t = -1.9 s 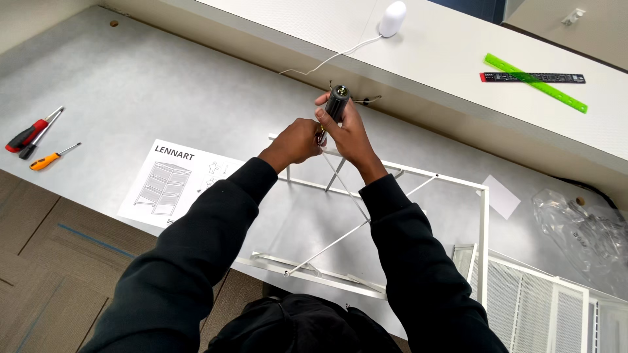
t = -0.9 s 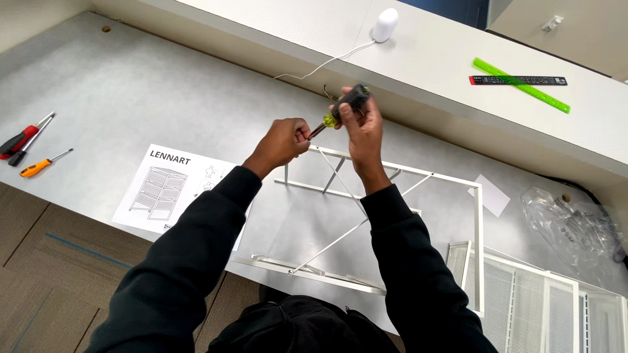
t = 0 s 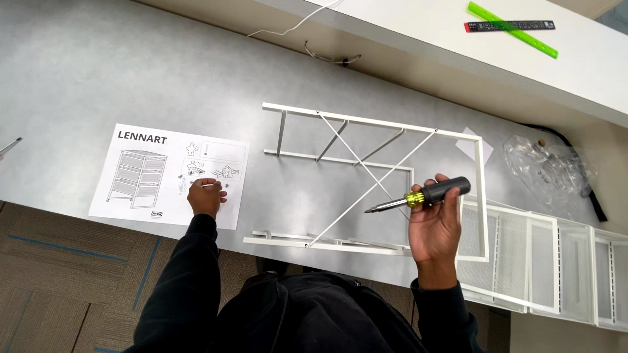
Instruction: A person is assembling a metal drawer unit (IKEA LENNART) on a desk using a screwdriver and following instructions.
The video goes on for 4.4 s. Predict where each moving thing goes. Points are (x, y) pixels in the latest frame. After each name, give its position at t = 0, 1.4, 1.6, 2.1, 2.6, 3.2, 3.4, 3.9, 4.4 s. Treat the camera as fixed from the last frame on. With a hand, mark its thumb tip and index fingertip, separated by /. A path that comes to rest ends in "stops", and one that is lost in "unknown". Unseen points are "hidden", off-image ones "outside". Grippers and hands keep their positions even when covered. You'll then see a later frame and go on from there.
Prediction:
black and yellow screwdriver: (419, 197) (384, 273) (376, 264) (357, 248) (353, 207) (365, 225) (385, 267) (492, 336) (549, 335)
white X-shaped cross brace: (378, 182) (373, 175) (374, 173) (369, 162) (371, 129) (372, 160) (395, 186) (479, 278) (557, 308)
white metal drawer unit frame: (365, 186) (362, 179) (362, 177) (354, 164) (349, 134) (343, 128) stops
left hand: (219, 186)/(217, 184) (333, 214)/(332, 205) (344, 206)/(346, 197) (361, 170)/(363, 162) (357, 140)/(370, 132) (355, 171)/(374, 161) (374, 192)/(395, 185) (454, 272)/(470, 274) (536, 306)/(549, 304)
right hand: (458, 192)/(441, 178) (412, 247)/(403, 245) (390, 235)/(395, 241) (374, 217)/(380, 218) (371, 178)/(377, 180) (372, 200)/(378, 195) (371, 248)/(374, 244) (494, 308)/(502, 298) (552, 310)/(547, 311)

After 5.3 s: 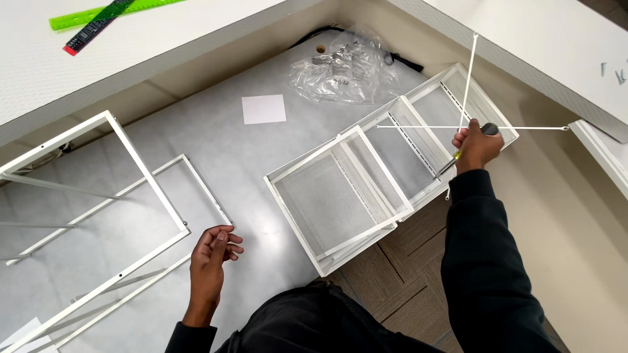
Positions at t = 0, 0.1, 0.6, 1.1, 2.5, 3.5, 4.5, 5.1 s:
black and yellow screwdriver: (465, 149) (455, 153) (423, 164) (418, 171) (310, 224) (231, 311) outside outside
white X-shaped cross brace: (460, 127) (452, 130) (418, 144) (396, 151) (367, 179) stops
white metal drawer unit frame: (83, 230) (83, 230) (83, 230) (83, 230) (74, 237) (11, 348) outside outside
left hand: (222, 234)/(233, 230) (222, 232)/(238, 232) (217, 246)/(241, 246) (220, 251)/(237, 250) (210, 273)/(201, 270) outside outside outside
right hand: (473, 120)/(475, 128) (464, 125)/(467, 130) (428, 140)/(431, 144) (423, 147)/(423, 154) (333, 202)/(318, 210) (242, 313)/(240, 302) outside outside

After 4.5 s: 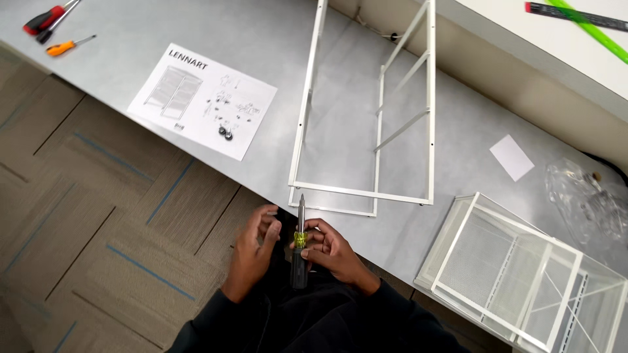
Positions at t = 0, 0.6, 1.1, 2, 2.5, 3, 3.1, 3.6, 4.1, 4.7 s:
black and yellow screwdriver: (300, 242) (289, 234) (273, 218) (255, 203) (252, 213) (252, 210) (253, 209) (251, 206) (249, 203) (248, 199)
left hand: (276, 224)/(278, 210) (301, 267)/(279, 242) (259, 242)/(283, 248) (260, 231)/(244, 220) (254, 241)/(243, 230) (251, 239)/(246, 229) (238, 237)/(250, 235) (228, 232)/(241, 225) (254, 231)/(233, 215) (249, 226)/(225, 214)
right hand: (301, 250)/(298, 231) (288, 241)/(289, 218) (277, 217)/(274, 205) (254, 187)/(258, 184) (245, 202)/(249, 197) (245, 197)/(247, 192) (247, 194)/(248, 190) (254, 175)/(251, 176) (256, 169)/(253, 167) (255, 166)/(254, 156)

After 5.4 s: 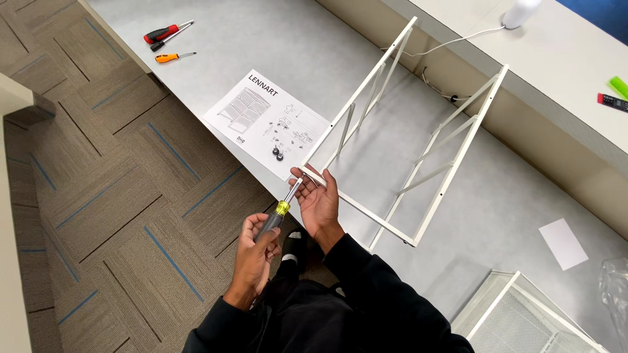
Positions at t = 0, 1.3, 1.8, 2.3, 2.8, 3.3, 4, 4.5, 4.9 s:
black and yellow screwdriver: (282, 209) (282, 208) (277, 212) (258, 216) (241, 232) (259, 223) (296, 233) (303, 245) (314, 244)
white metal drawer unit frame: (402, 139) (402, 139) (402, 139) (402, 139) (402, 139) (402, 139) (382, 140) (369, 134) (371, 132)
small metal screw: (304, 175) (304, 175) (300, 175) (299, 182) (294, 167) hidden hidden hidden hidden
left hand: (277, 229)/(268, 219) (281, 227)/(272, 216) (265, 227)/(268, 221) (249, 229)/(252, 227) (233, 247)/(237, 242) (252, 238)/(254, 233) (284, 247)/(288, 241) (292, 266)/(291, 248) (303, 265)/(300, 244)
right hand: (325, 171)/(306, 165) (319, 169)/(298, 161) (320, 169)/(299, 169) (323, 175)/(299, 178) (317, 155)/(302, 162) (371, 192)/(350, 189) (402, 203)/(387, 208) (367, 212)/(342, 204) (365, 213)/(341, 206)

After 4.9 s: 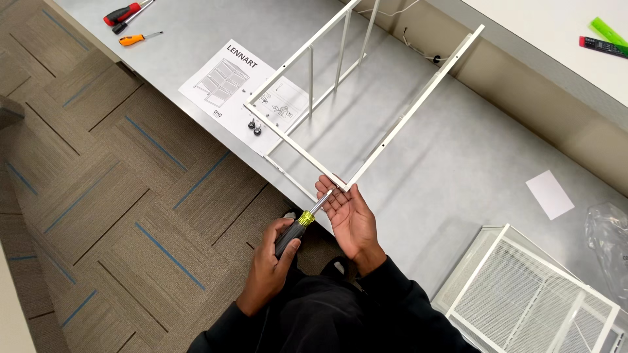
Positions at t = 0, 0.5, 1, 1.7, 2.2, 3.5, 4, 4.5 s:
left hand: (296, 241)/(291, 222) (297, 241)/(294, 222) (297, 238)/(291, 221) (294, 228)/(292, 224) (280, 222)/(283, 221) (292, 224)/(286, 211) (296, 231)/(285, 212) (298, 229)/(290, 213)
right hand: (354, 184)/(329, 180) (354, 184)/(333, 177) (353, 182)/(334, 172) (348, 184)/(333, 174) (348, 183)/(333, 173) (349, 179)/(335, 171) (350, 171)/(330, 164) (351, 170)/(329, 165)

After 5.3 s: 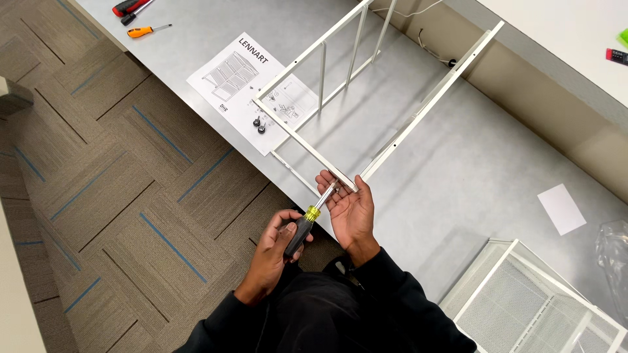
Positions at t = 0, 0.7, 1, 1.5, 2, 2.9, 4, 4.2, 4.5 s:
black and yellow screwdriver: (311, 215) (263, 214) (236, 216) (214, 216) (229, 202) (238, 195) (286, 196) (291, 203) (294, 206)
white metal drawer unit frame: (365, 100) (365, 100) (365, 100) (365, 100) (365, 100) (388, 106) (437, 158) stops
small metal screw: (338, 190) (313, 189) (296, 168) (288, 138) hidden hidden hidden hidden hidden
left hand: (293, 224)/(302, 219) (250, 228)/(257, 222) (224, 232)/(231, 225) (205, 233)/(211, 227) (219, 218)/(225, 212) (228, 212)/(235, 204) (275, 213)/(278, 203) (281, 222)/(283, 210) (283, 226)/(285, 212)
right hand: (356, 177)/(331, 174) (322, 173)/(306, 175) (302, 151)/(292, 159) (295, 125)/(293, 129) (240, 133)/(238, 120) (324, 82)/(318, 94) (474, 222)/(459, 238) (477, 223)/(459, 220) (442, 195)/(451, 181)

